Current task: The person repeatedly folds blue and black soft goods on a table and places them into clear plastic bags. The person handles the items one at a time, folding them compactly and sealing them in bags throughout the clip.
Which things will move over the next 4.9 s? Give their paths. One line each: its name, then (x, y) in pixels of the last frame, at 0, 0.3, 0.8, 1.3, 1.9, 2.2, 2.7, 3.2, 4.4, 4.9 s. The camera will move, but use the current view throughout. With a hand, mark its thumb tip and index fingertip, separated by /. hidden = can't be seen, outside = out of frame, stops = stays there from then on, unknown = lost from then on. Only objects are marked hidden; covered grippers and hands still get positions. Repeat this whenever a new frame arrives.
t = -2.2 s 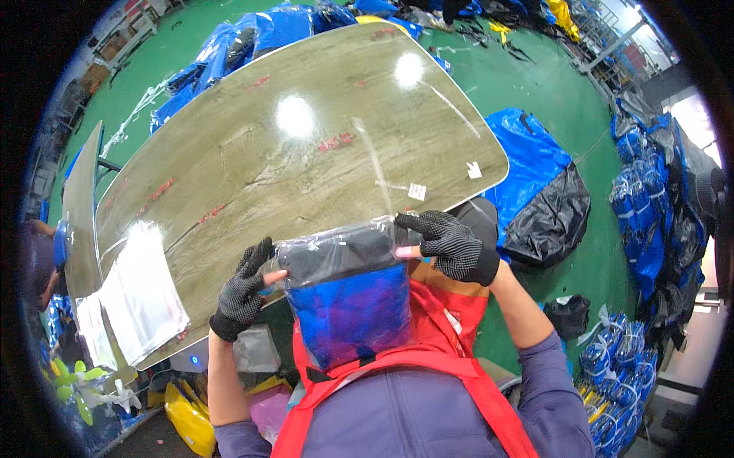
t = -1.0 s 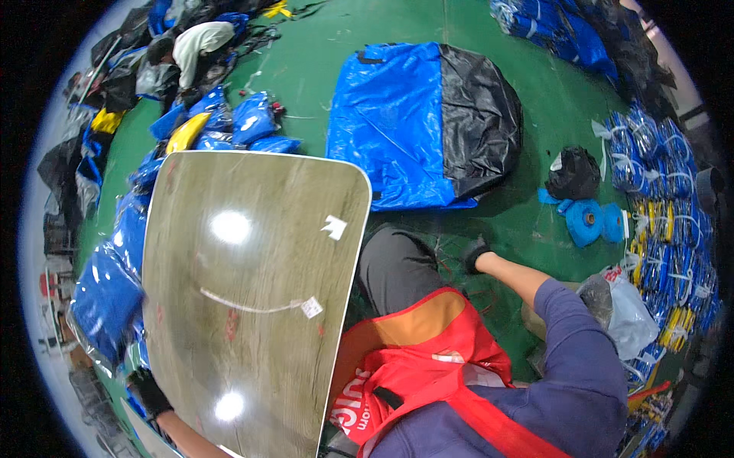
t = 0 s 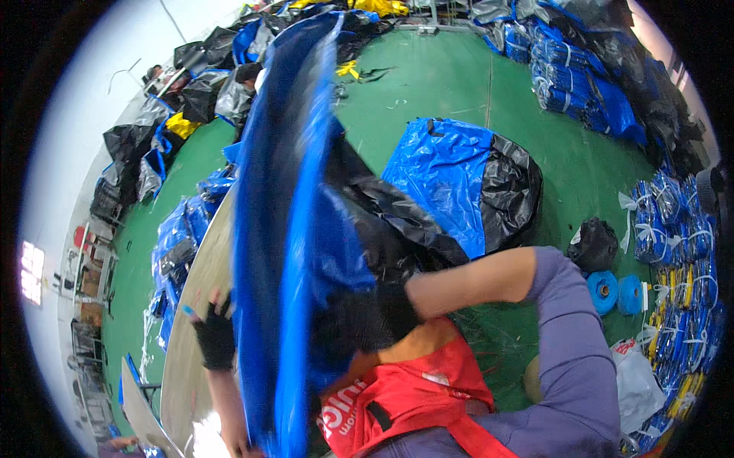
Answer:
blue and black tarp bag: (315, 240) (297, 348) (268, 383) (276, 404) (241, 357) (246, 365) (271, 367) (266, 387) (262, 384) (256, 352)
left hand: (189, 312)/(218, 289) (150, 354)/(176, 330) (196, 434)/(201, 418) (225, 432)/(216, 431) (317, 328)/(300, 302) (327, 319)/(313, 296) (354, 333)/(331, 301) (405, 347)/(389, 312) (431, 407)/(428, 380) (290, 312)/(269, 288)
right hand: (354, 348)/(321, 345) (391, 456)/(374, 457) (336, 264)/(356, 233) (338, 206)/(349, 207) (255, 193)/(271, 184) (309, 296)/(330, 276) (362, 279)/(399, 276) (303, 360)/(291, 326) (280, 272)/(261, 251) (243, 257)/(233, 247)

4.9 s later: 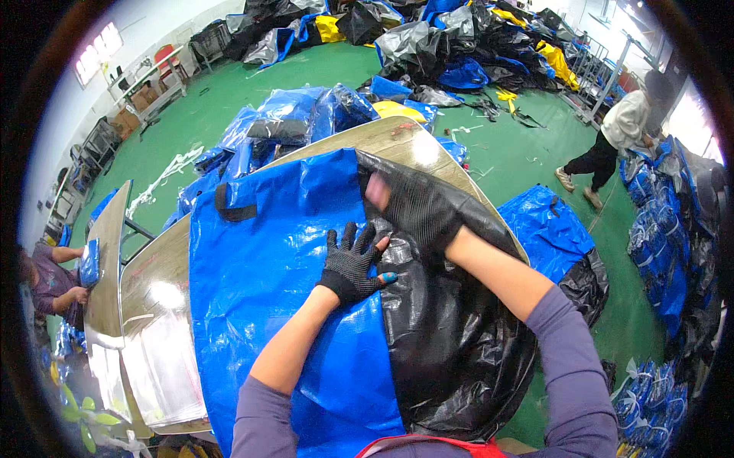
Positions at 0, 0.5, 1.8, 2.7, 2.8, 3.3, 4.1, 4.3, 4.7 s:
blue and black tarp bag: (356, 303) (358, 336) (367, 342) (381, 307) (377, 301) (351, 319) (364, 303) (368, 308) (382, 333)
left hand: (393, 277)/(386, 239) (209, 298)/(204, 288) (384, 278)/(379, 244) (473, 314)/(477, 274) (446, 309)/(452, 281) (209, 424)/(197, 404) (345, 307)/(334, 290) (368, 294)/(368, 266) (392, 338)/(409, 312)
right hand: (401, 193)/(397, 175) (444, 297)/(427, 292) (487, 232)/(497, 215) (480, 316)/(478, 295) (458, 282)/(463, 277) (456, 270)/(464, 265) (436, 277)/(433, 237) (425, 284)/(421, 244) (469, 347)/(472, 326)

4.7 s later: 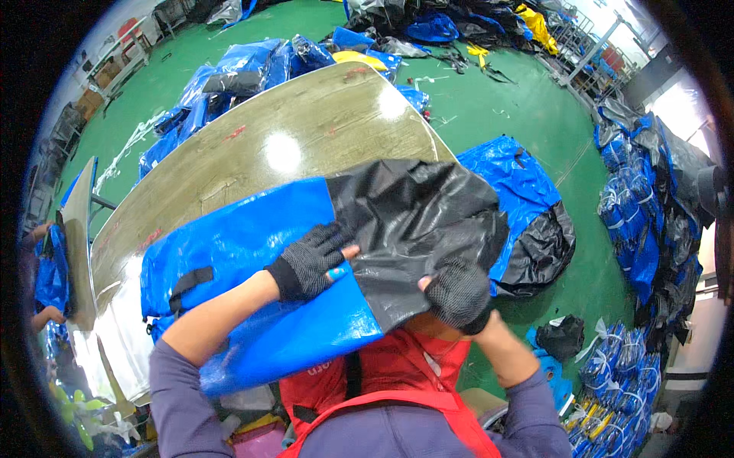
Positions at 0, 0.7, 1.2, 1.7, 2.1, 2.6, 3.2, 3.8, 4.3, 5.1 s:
blue and black tarp bag: (327, 269) (319, 274) (323, 272) (340, 260) (355, 252) (346, 254) (291, 275) (284, 280) (265, 291) (340, 253)
left hand: (340, 276)/(356, 249) (197, 363)/(187, 343) (196, 323)/(177, 323) (319, 262)/(308, 218) (394, 259)/(376, 213) (409, 247)/(398, 204) (321, 273)/(315, 234) (190, 300)/(167, 290) (173, 311)/(183, 290) (348, 206)/(327, 169)
right hand: (416, 283)/(417, 259) (376, 200)/(394, 187) (393, 196)/(413, 190) (390, 197)/(408, 192) (438, 178)/(453, 158) (445, 227)/(464, 202) (336, 248)/(348, 211) (275, 280)/(271, 240) (291, 297)/(278, 272) (328, 335)/(318, 307)

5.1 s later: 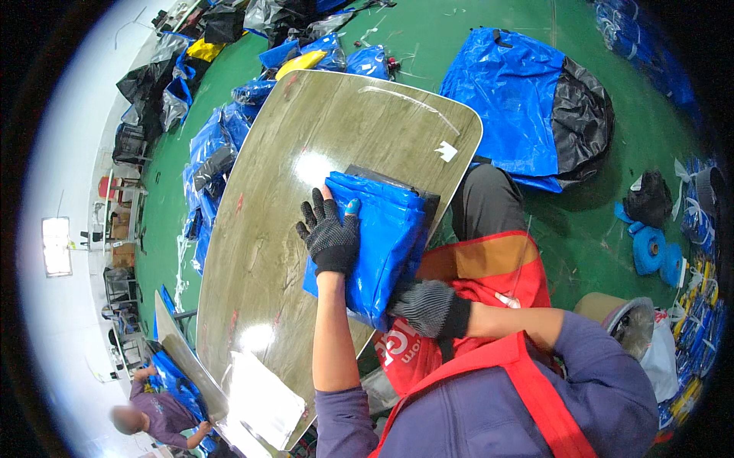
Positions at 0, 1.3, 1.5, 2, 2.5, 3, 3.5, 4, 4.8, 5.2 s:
blue and black tarp bag: (373, 246) (386, 306) (389, 332) (413, 296) (433, 235) (393, 311) (389, 353) (387, 342) (390, 344) (394, 342)
clear plastic bag: hidden hidden hidden (271, 397) (299, 312) (290, 311) (300, 302) (302, 291) (301, 288) (308, 280)
left hand: (355, 202)/(320, 183) (360, 367)/(360, 366) (359, 310)/(337, 286) (265, 386)/(262, 384) (349, 298)/(339, 296) (335, 311)/(330, 308) (347, 342)/(342, 338) (321, 351)/(301, 345) (333, 344)/(317, 333) (339, 347)/(325, 336)
right hand: (400, 323)/(382, 302) (413, 305)/(408, 262) (413, 309)/(405, 279) (447, 284)/(436, 260) (469, 212)/(458, 187) (422, 297)/(409, 270) (359, 270)/(366, 271) (359, 276)/(370, 268) (380, 272)/(380, 263) (410, 274)/(410, 266)

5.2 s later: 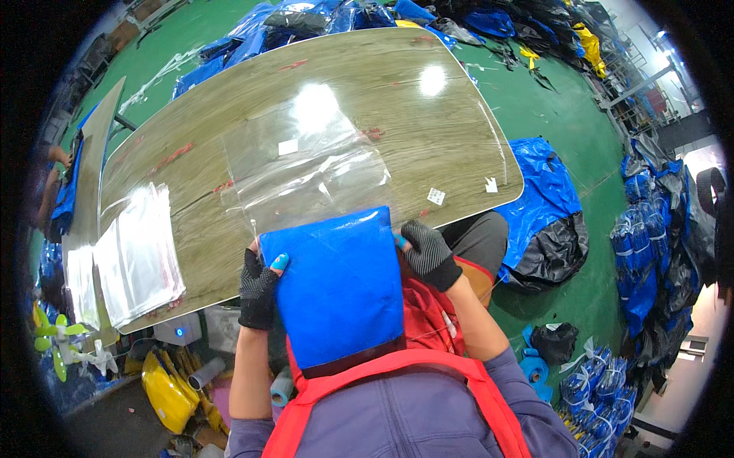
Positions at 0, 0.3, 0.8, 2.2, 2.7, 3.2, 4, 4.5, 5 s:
blue and black tarp bag: (336, 290) (344, 291) (366, 297) (369, 297) (378, 301) (377, 300) (368, 301) stops
clear plastic bag: (307, 172) (333, 172) (353, 195) (377, 201) (385, 224) (385, 226) (368, 259) (372, 267) (369, 290)
clear plastic bag: hidden (309, 162) (312, 167) (267, 206) stops
left hand: (281, 257)/(264, 237) (295, 269)/(285, 248) (324, 324)/(318, 307) (318, 282)/(321, 259) (331, 318)/(323, 279) (336, 313)/(333, 277) (317, 297)/(321, 279) (319, 283)/(319, 263) (321, 284)/(320, 262)
right hand: (399, 242)/(399, 236) (411, 236)/(409, 222) (410, 308)/(409, 286) (430, 342)/(411, 308) (423, 339)/(412, 310) (430, 336)/(419, 305) (418, 319)/(406, 292) (427, 306)/(419, 275) (416, 305)/(409, 288)

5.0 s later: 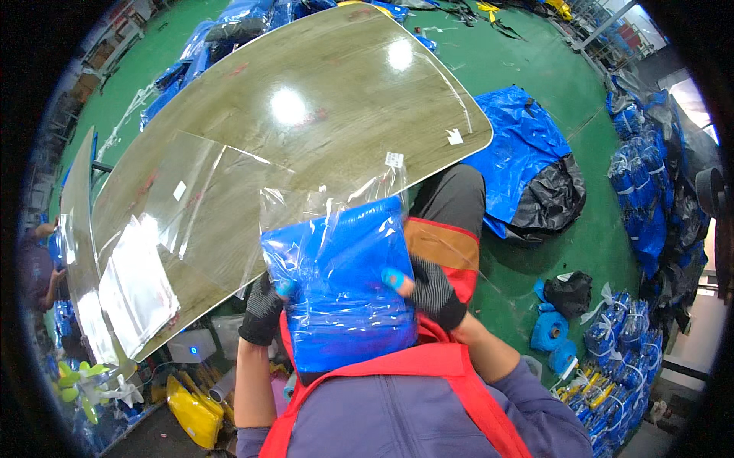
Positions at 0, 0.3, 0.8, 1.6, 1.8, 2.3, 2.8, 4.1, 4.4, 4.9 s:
blue and black tarp bag: (344, 284) (352, 282) (359, 290) (352, 272) (354, 278) (341, 234) (364, 276) (337, 259) (329, 259) (327, 263)
clear plastic bag: (341, 269) (347, 273) (359, 292) (354, 282) (354, 274) (335, 207) (361, 254) (329, 232) (322, 234) (322, 240)
left hand: (290, 272)/(292, 251) (310, 291)/(306, 268) (297, 285)/(292, 251) (279, 243)/(288, 232) (263, 223)/(276, 224) (288, 106)/(295, 120) (298, 214)/(303, 200) (231, 169)/(252, 162) (233, 174)/(253, 166) (248, 184)/(268, 174)
right hand: (388, 276)/(384, 260) (398, 256)/(390, 244) (409, 204)/(376, 205) (399, 193)/(386, 179) (405, 161)/(394, 178) (329, 81)/(330, 86) (371, 100)/(336, 108) (333, 119)/(332, 108) (255, 170)/(257, 164) (273, 171)/(259, 166)

